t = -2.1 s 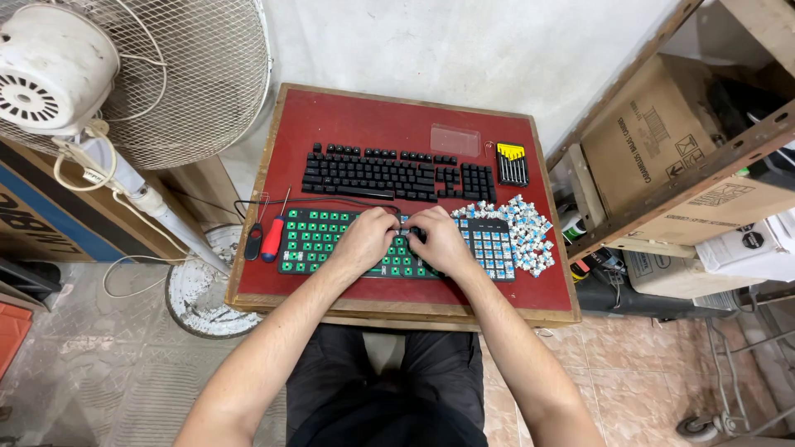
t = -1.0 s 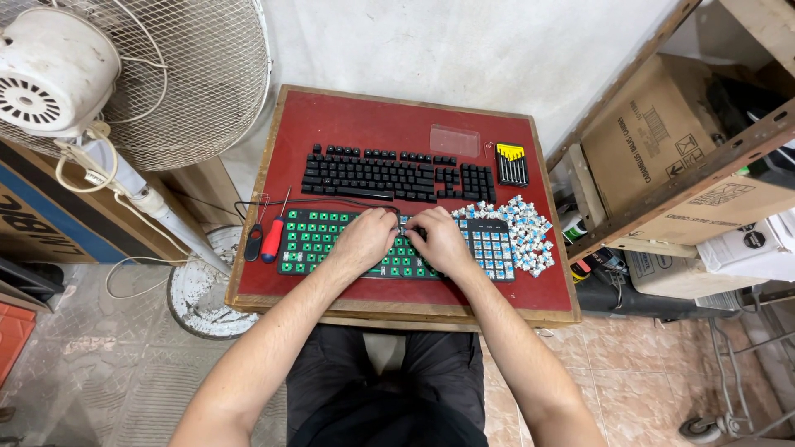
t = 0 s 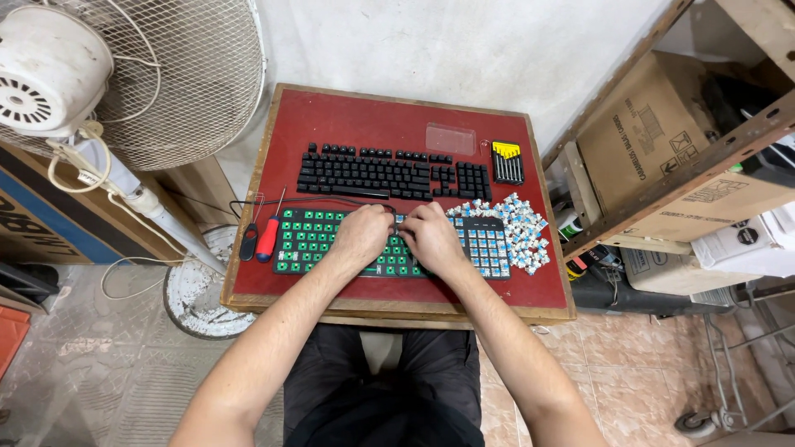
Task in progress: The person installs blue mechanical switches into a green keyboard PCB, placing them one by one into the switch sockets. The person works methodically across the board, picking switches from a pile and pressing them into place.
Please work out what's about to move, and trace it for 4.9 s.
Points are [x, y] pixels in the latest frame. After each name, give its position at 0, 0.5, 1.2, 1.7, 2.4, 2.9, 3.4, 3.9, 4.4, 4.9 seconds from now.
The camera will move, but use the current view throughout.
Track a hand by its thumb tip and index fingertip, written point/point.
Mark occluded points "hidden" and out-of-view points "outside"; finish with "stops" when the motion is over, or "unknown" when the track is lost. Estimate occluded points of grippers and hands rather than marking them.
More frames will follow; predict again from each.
blue keyboard switch: hidden hidden [544, 245] [545, 245] [420, 232] [409, 250] [422, 234] [418, 233] [422, 231] [413, 238]
blue keyboard switch: hidden hidden hidden [505, 242] [394, 232] [398, 237] [403, 233] hidden hidden hidden
left hand: [393, 231]/[386, 230] [451, 242]/[450, 235] [532, 278]/[534, 268] [499, 248]/[511, 238] [392, 238]/[394, 232] [394, 242]/[394, 237] [396, 242]/[398, 238] [403, 243]/[409, 238] [400, 241]/[408, 237] [407, 244]/[403, 241]
right hand: [404, 234]/[402, 230] [471, 239]/[468, 229] [545, 245]/[547, 239] [542, 247]/[547, 235] [424, 240]/[421, 230] [407, 255]/[405, 245] [422, 240]/[420, 229] [424, 241]/[417, 229] [426, 235]/[420, 223] [416, 241]/[415, 234]

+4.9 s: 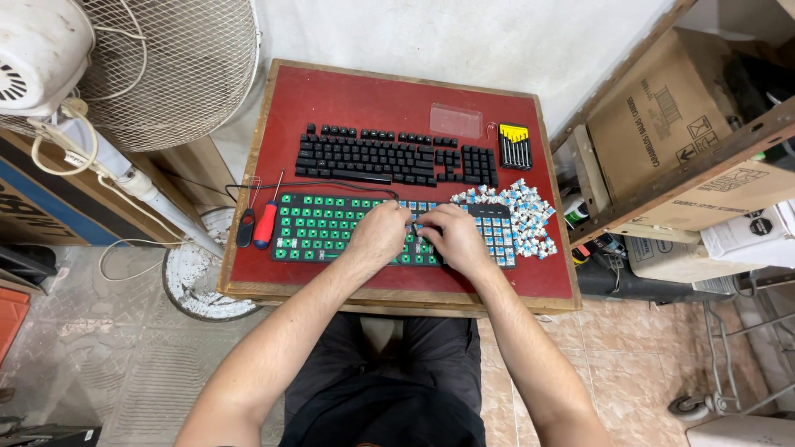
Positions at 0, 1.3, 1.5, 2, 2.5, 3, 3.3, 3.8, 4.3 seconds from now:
blue keyboard switch: hidden hidden hidden [557, 249] [553, 246] [469, 221] [426, 224] [427, 226] [425, 234]
blue keyboard switch: hidden hidden hidden hidden [546, 232] [460, 217] [401, 223] stops
left hand: [409, 230]/[404, 227] [435, 225]/[428, 222] [485, 242]/[485, 234] [550, 245]/[545, 239] [544, 239]/[543, 234] [457, 226]/[462, 216] [398, 226]/[403, 220] [396, 228]/[403, 222] [401, 230]/[394, 227]
right hand: [418, 228]/[418, 221] [465, 230]/[459, 221] [532, 231]/[529, 220] [560, 256]/[563, 243] [553, 253]/[557, 244] [472, 226]/[472, 215] [433, 226]/[426, 220] [429, 226]/[428, 219] [426, 237]/[424, 232]

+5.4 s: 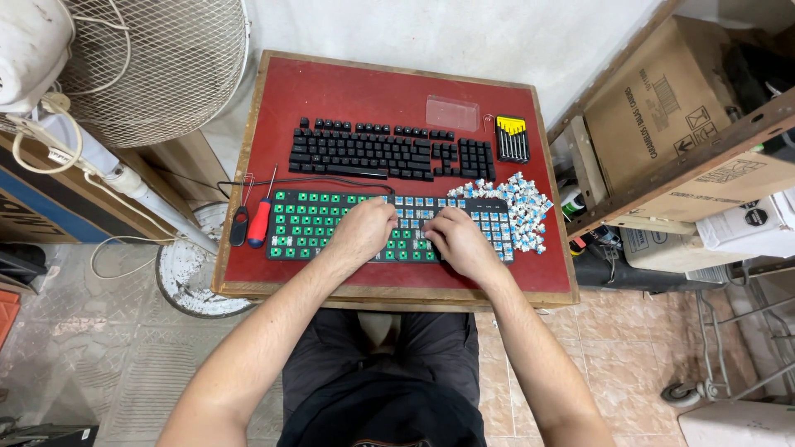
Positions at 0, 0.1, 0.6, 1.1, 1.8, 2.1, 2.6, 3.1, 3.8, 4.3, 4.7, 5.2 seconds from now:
blue keyboard switch: hidden hidden hidden hidden [551, 234] [546, 230] [548, 233] [526, 232] [434, 220] [432, 222] stops
blue keyboard switch: hidden hidden hidden hidden hidden hidden hidden [503, 234] [402, 221] [409, 235] stops
left hand: [395, 226]/[390, 225] [396, 226]/[391, 225] [392, 219]/[389, 218] [507, 248]/[508, 238] [540, 259]/[540, 239] [535, 247]/[534, 239] [536, 257]/[536, 244] [498, 246]/[500, 231] [398, 225]/[405, 216] [408, 235]/[409, 233] stops
right hand: [427, 231]/[426, 231] [426, 234]/[426, 234] [433, 236]/[429, 227] [564, 227]/[561, 218] [550, 231]/[550, 229] [543, 232]/[545, 225] [550, 234]/[549, 226] [523, 239]/[529, 228] [436, 224]/[431, 217] [432, 226]/[433, 215] [429, 228]/[431, 219] [427, 231]/[429, 219]

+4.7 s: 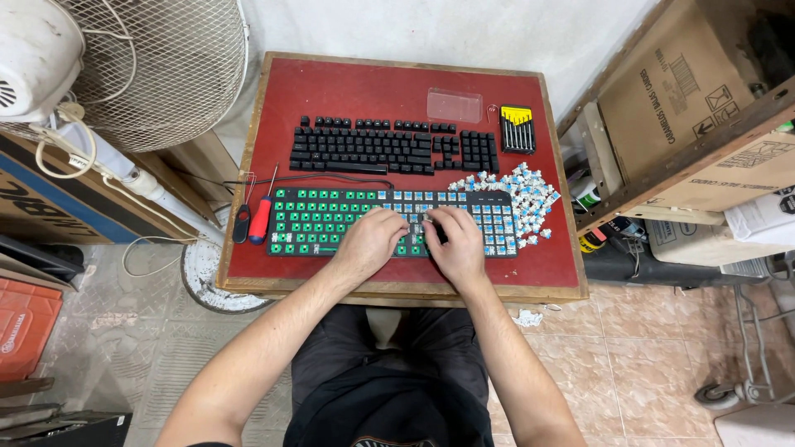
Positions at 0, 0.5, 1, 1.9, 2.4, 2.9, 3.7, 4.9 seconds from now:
blue keyboard switch: hidden hidden hidden hidden [536, 236] [501, 222] [415, 218] [415, 223]
left hand: [404, 232]/[405, 229] [405, 228]/[404, 225] [398, 220]/[400, 218] [407, 231]/[403, 223] [448, 233]/[446, 229] [448, 232]/[454, 214] [383, 229]/[387, 220] [414, 229]/[418, 217]
right hand: [426, 221]/[428, 212] [424, 224]/[424, 212] [431, 219]/[429, 210] [460, 220]/[458, 211] [543, 240]/[537, 220] [502, 226]/[500, 217] [415, 215]/[416, 211] [423, 216]/[421, 212]

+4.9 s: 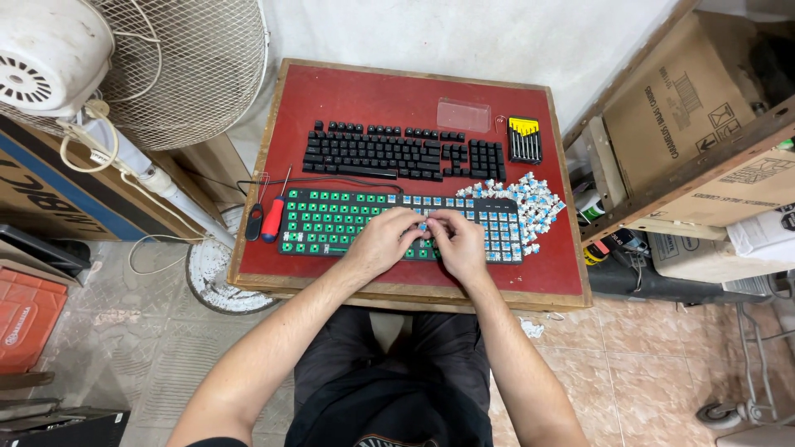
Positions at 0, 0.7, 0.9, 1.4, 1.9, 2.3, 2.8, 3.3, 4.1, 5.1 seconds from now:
blue keyboard switch: [424, 226] [384, 201] [387, 209] [385, 201] [382, 198] [382, 198] [384, 199] hidden hidden hidden
blue keyboard switch: hidden hidden hidden hidden hidden hidden hidden hidden [542, 247] [430, 242]
left hand: [422, 232]/[427, 221] [380, 202]/[388, 196] [384, 214]/[386, 207] [383, 208]/[384, 201] [383, 199]/[383, 196] [382, 200]/[381, 196] [384, 201]/[382, 199] [382, 204]/[382, 196] [422, 215]/[423, 212] [417, 211]/[416, 209]
right hand: [431, 220]/[430, 216] [431, 222]/[425, 219] [430, 222]/[425, 219] [429, 222]/[425, 219] [430, 224]/[425, 220] [430, 223]/[425, 220] [429, 224]/[425, 221] [498, 213]/[497, 204] [538, 252]/[539, 239] [431, 245]/[429, 240]

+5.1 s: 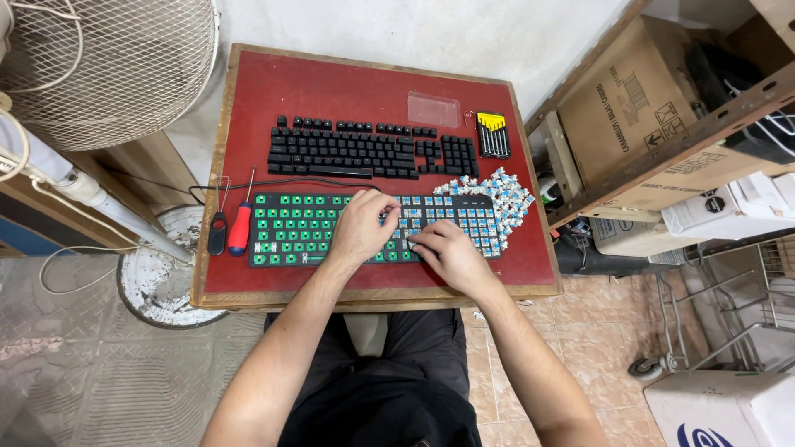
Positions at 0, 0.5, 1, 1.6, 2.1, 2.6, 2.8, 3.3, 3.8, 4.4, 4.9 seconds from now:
blue keyboard switch: hidden hidden hidden [505, 244] [510, 247] [458, 241] [438, 243] [421, 255] stops
right hand: [414, 246]/[411, 241] [410, 243]/[412, 241] [410, 243]/[413, 242] [509, 252]/[506, 235] [511, 255]/[513, 246] [460, 245]/[455, 233] [442, 249]/[435, 239] [420, 255]/[421, 251] [418, 254]/[421, 252] [516, 233]/[515, 224] [507, 240]/[511, 236]

